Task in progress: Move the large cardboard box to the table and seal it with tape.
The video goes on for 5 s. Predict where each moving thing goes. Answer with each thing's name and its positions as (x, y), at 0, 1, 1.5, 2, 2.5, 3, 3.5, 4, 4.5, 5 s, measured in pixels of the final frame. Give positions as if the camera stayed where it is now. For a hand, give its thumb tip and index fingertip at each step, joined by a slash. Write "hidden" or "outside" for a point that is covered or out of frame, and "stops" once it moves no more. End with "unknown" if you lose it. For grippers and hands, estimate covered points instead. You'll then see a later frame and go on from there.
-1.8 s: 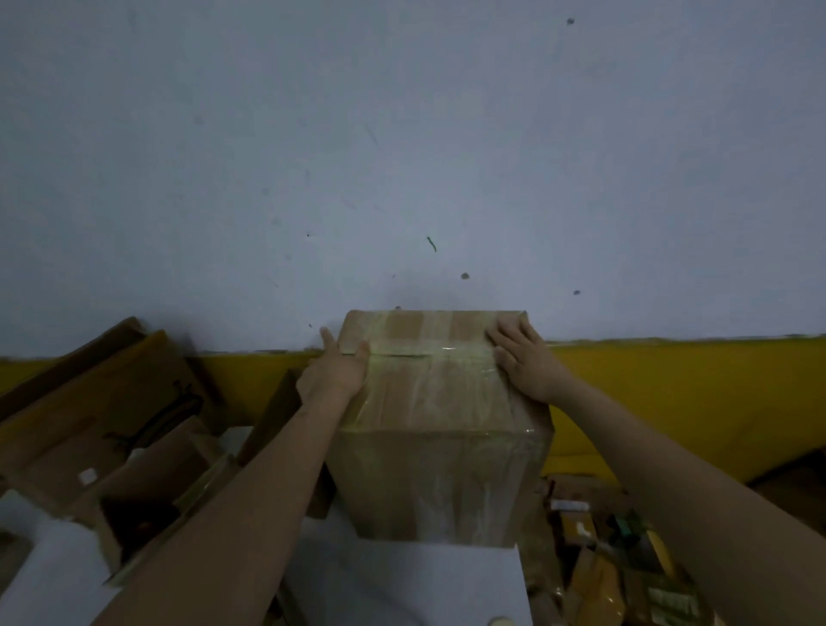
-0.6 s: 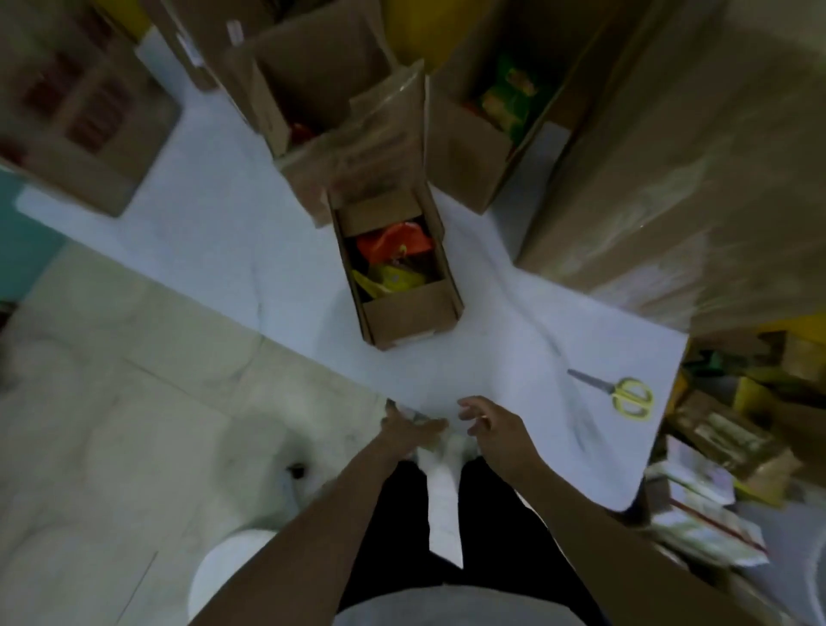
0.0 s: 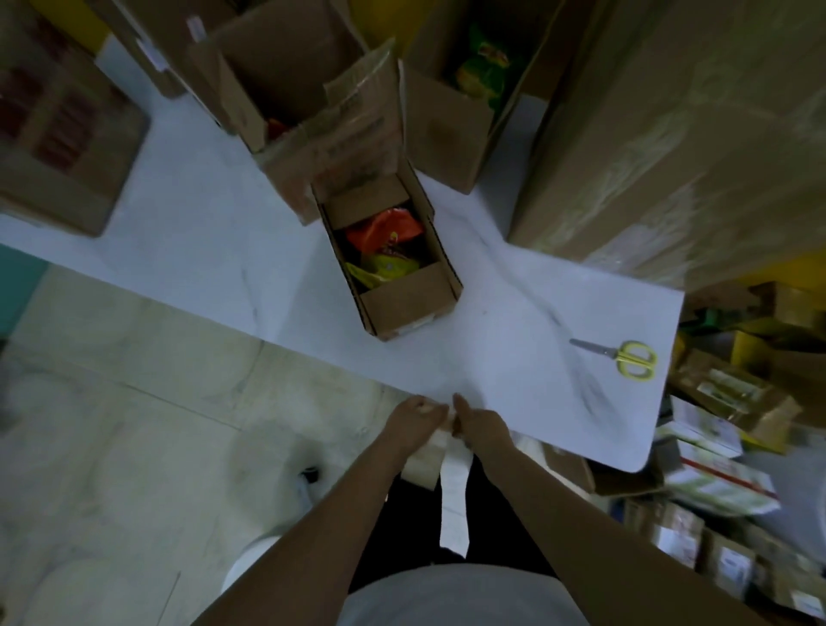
roll of clear packing tape: (426, 459) hidden outside outside outside outside outside outside outside outside

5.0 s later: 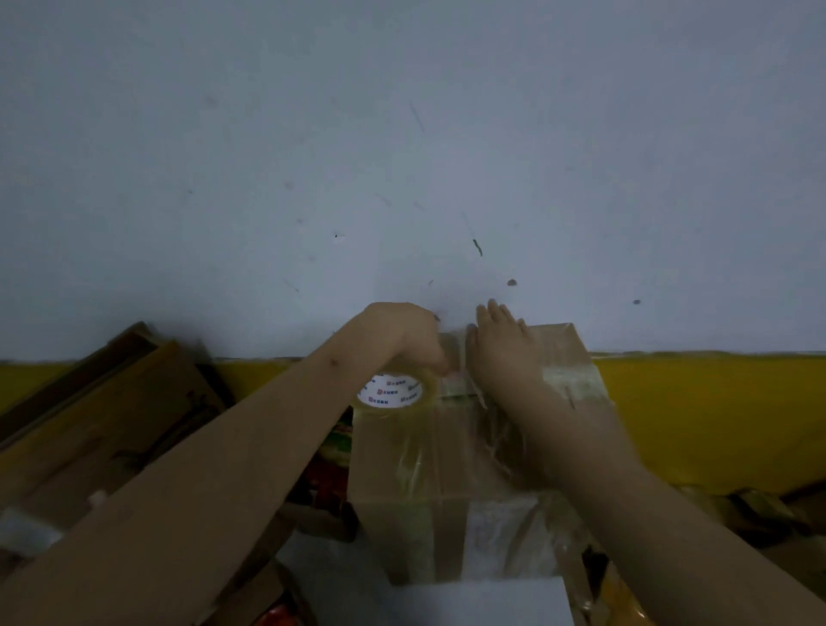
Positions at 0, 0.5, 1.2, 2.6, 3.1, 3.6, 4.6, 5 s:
roll of clear packing tape: (391, 383) (333, 380) (325, 444) (340, 458) (340, 458) (340, 458) (336, 475) (309, 499)
yellow-handled scissors: hidden hidden hidden outside outside outside (371, 413) (319, 448)
left hand: (445, 362)/(418, 355) (394, 353)/(342, 355) (371, 404)/(346, 430) (458, 549)/(477, 538) outside (327, 587)/(338, 575) (366, 440)/(374, 427) (344, 460)/(350, 462)
right hand: (475, 328)/(485, 299) (445, 342)/(458, 319) (419, 373)/(434, 331) (606, 538)/(596, 544) outside outside (385, 420)/(391, 450) (307, 438)/(342, 477)

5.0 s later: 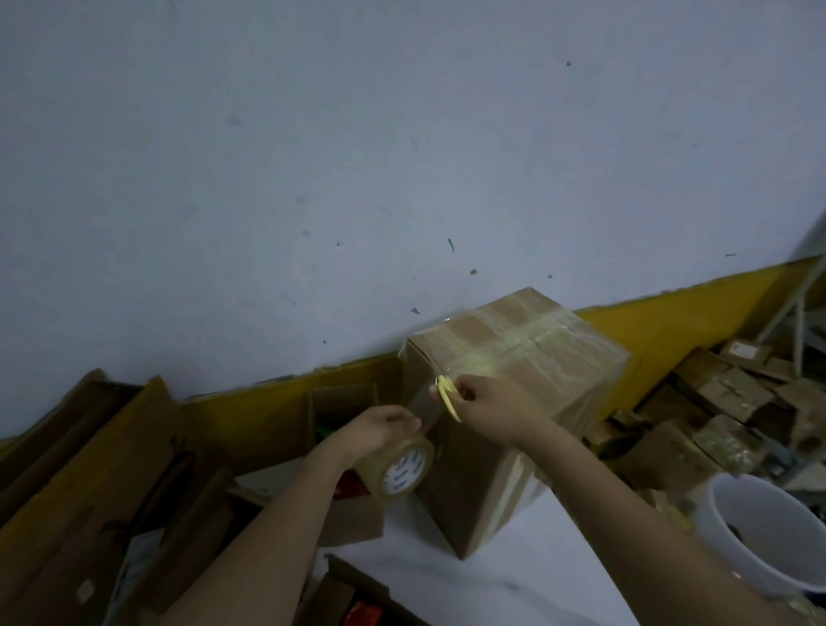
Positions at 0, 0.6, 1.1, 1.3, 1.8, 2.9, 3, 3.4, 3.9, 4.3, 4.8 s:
roll of clear packing tape: (396, 465) (387, 471) (364, 528) (376, 565) (430, 599) outside outside outside outside outside hidden
yellow-handled scissors: (443, 388) (426, 433) (436, 510) (458, 541) (482, 608) (467, 594) stops
left hand: (421, 420)/(421, 423) (412, 423)/(414, 435) (399, 481)/(399, 489) (403, 512)/(403, 516) (434, 571)/(441, 553) outside outside outside outside outside outside/(513, 620)
right hand: (431, 385)/(453, 413) (425, 438)/(446, 462) (442, 517)/(453, 541) (468, 558)/(460, 566) (491, 602)/(493, 612) outside outside outside outside outside outside/(543, 622)

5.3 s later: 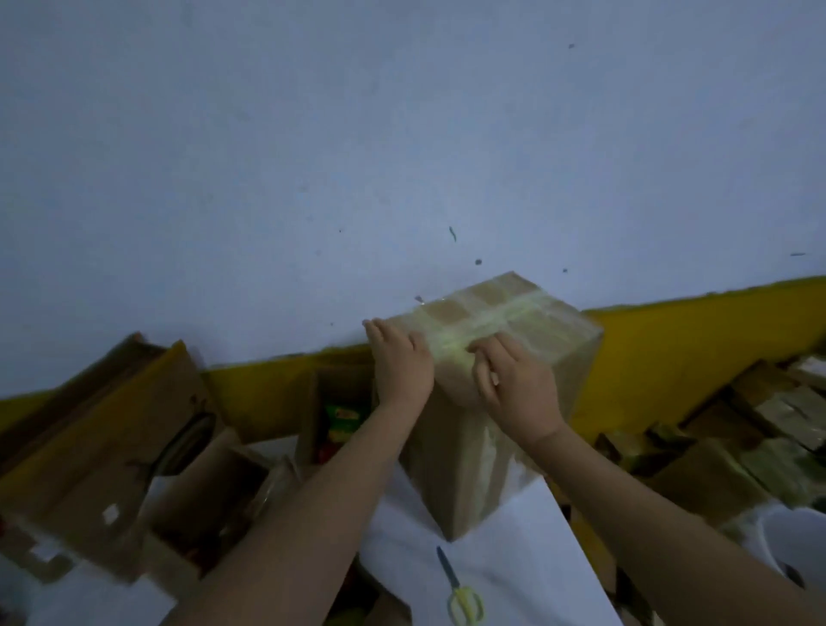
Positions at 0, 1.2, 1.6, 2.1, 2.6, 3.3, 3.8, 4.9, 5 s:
large taped cardboard box: (490, 387) (465, 394) (466, 397) (465, 395) (455, 396) stops
roll of clear packing tape: hidden hidden hidden hidden hidden hidden outside (551, 439) (557, 411)
left hand: (404, 332)/(380, 324) (431, 317)/(400, 331) (430, 312)/(409, 325) (425, 311)/(408, 322) (462, 369)/(464, 337) outside outside (550, 396)/(548, 391) (551, 370)/(549, 365)
right hand: (481, 354)/(472, 353) (531, 303)/(552, 301) (514, 312)/(558, 290) (499, 326)/(539, 299) (520, 337)/(540, 325) outside outside (542, 328)/(551, 349) (538, 303)/(544, 321)

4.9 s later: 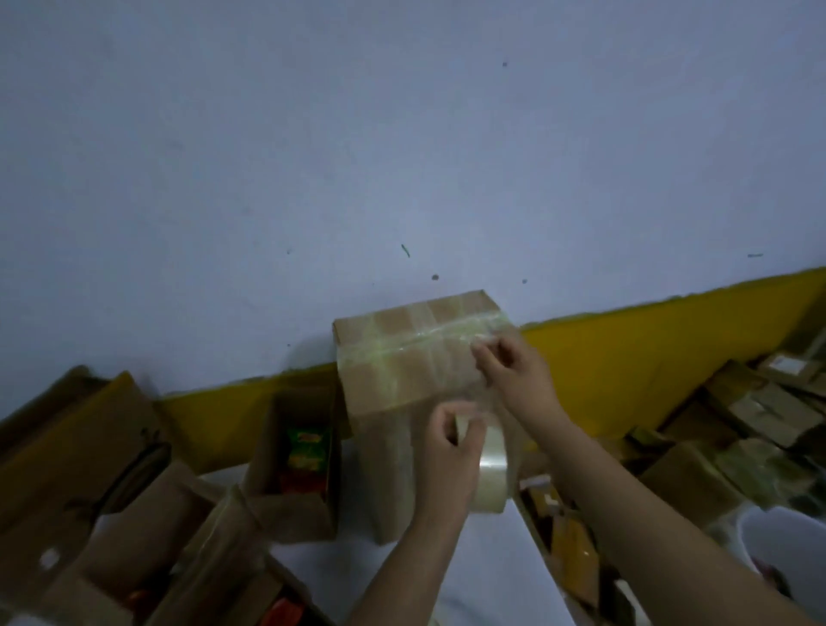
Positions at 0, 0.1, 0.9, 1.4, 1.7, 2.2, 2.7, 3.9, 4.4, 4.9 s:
roll of clear packing tape: (483, 462) (488, 432) (482, 361) (484, 364) (494, 449) (486, 488) (490, 481) (478, 361) (494, 344) (484, 352)
left hand: (482, 417)/(481, 411) (483, 390)/(481, 385) (476, 310)/(447, 330) (469, 327)/(459, 343) (479, 398)/(470, 409) (471, 439)/(483, 489) (432, 452)/(436, 471) (468, 358)/(467, 380) (498, 367)/(468, 341) (485, 401)/(452, 376)
right hand: (476, 346)/(485, 367) (471, 321)/(478, 339) (441, 318)/(439, 317) (438, 325)/(440, 300) (435, 327)/(435, 307) (432, 334)/(422, 318) (448, 389)/(438, 342) (495, 406)/(498, 372) (503, 404)/(494, 396) (495, 349)/(513, 352)

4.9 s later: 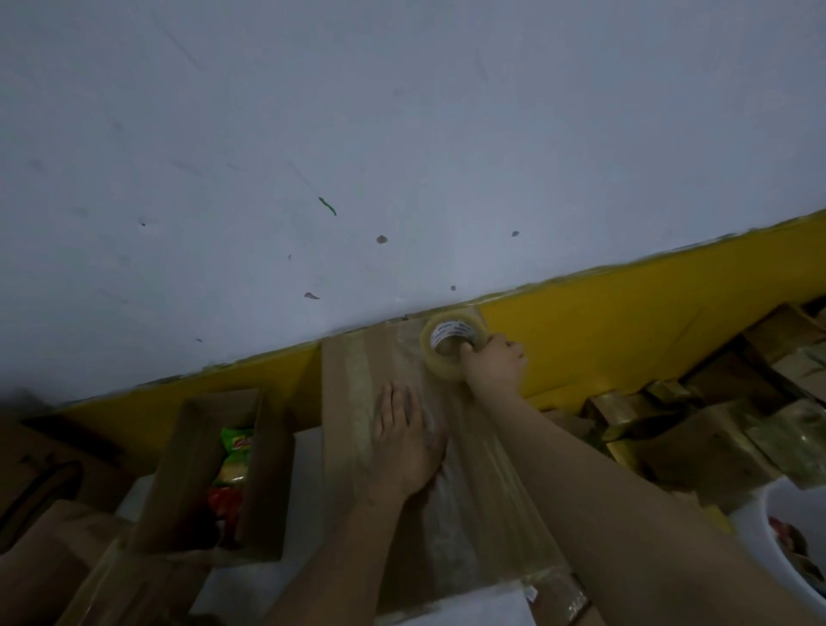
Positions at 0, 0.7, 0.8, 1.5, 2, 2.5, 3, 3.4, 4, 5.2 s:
large taped cardboard box: (432, 458) (432, 458) (432, 458) (432, 458) (432, 458) (432, 458) (432, 458) (439, 473) (433, 557) (414, 392)
roll of clear packing tape: (453, 343) (437, 400) (443, 462) outside outside outside outside outside outside (449, 465)
left hand: (446, 422)/(405, 383) (381, 460)/(366, 420) (380, 456)/(367, 419) unknown
right hand: (466, 343)/(493, 343) (403, 392)/(426, 407) (420, 436)/(435, 460) outside (441, 599)/(456, 548) (401, 393)/(421, 361) (422, 416)/(446, 375) (540, 528)/(562, 553) (498, 407)/(580, 338) (436, 310)/(447, 276)

